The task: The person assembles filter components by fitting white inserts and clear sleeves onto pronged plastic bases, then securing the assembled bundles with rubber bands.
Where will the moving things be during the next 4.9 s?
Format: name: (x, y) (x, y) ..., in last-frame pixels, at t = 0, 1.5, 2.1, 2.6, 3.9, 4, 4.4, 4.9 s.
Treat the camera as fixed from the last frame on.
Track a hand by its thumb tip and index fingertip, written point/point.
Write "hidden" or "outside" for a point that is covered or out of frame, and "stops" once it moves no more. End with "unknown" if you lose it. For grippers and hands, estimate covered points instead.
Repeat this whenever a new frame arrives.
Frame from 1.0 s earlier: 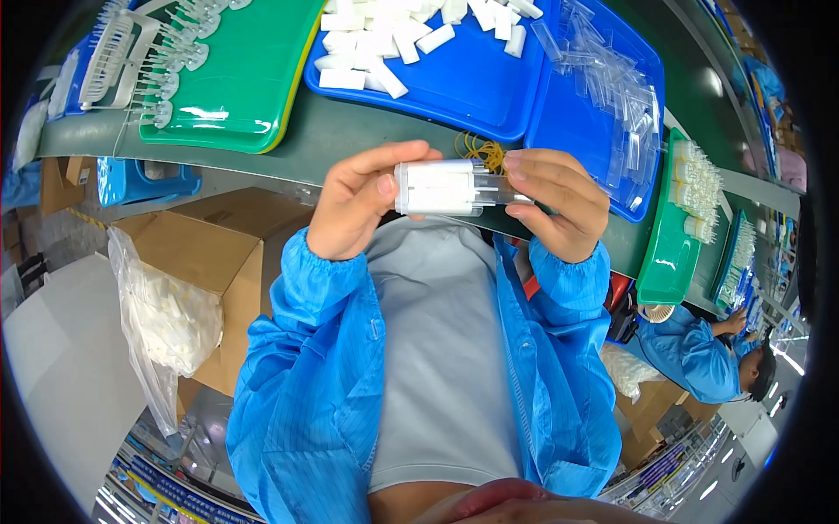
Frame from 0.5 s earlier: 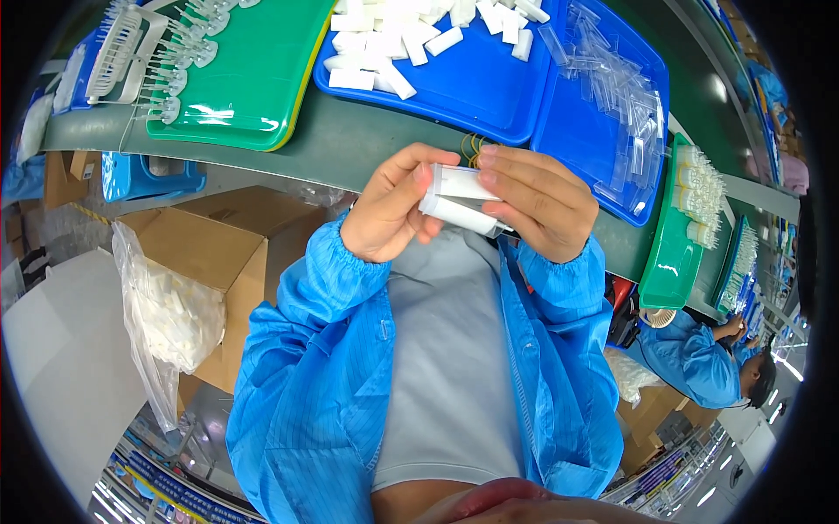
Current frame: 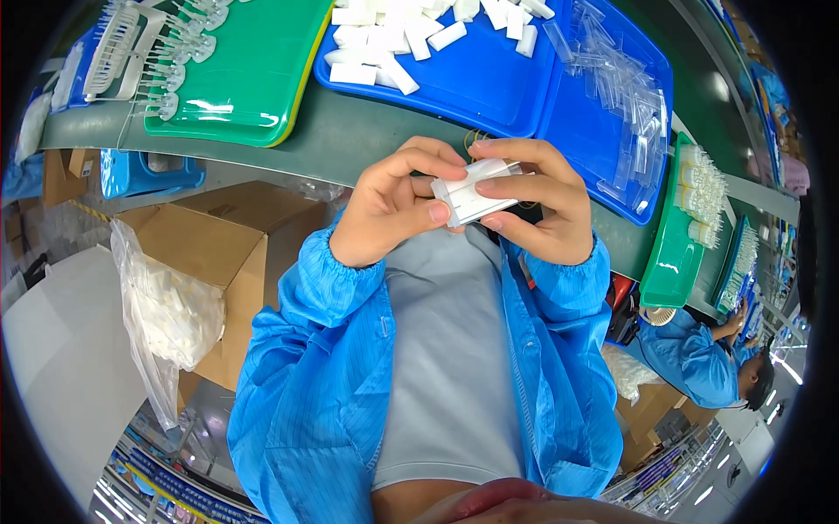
bundle of white filter inserts in clear sleeves: (475, 191) (435, 146) (414, 148) (421, 145) (405, 150) (404, 151) (475, 148) (438, 145)
yellow rubber band: hidden hidden hidden (526, 180) (545, 181) (535, 174) (511, 175) (486, 182)
left hand: (445, 208)/(459, 171) (405, 168)/(440, 117) (388, 131)/(445, 118) (390, 126)/(445, 113) (378, 128)/(436, 119) (396, 144)/(440, 123) (503, 181)/(496, 131) (477, 163)/(463, 114)
right hand: (487, 216)/(479, 183) (524, 196)/(524, 187) (532, 189)/(532, 182) (540, 181)/(545, 177) (548, 158)/(551, 157) (540, 157)/(540, 149) (524, 164)/(527, 129) (506, 194)/(497, 204)

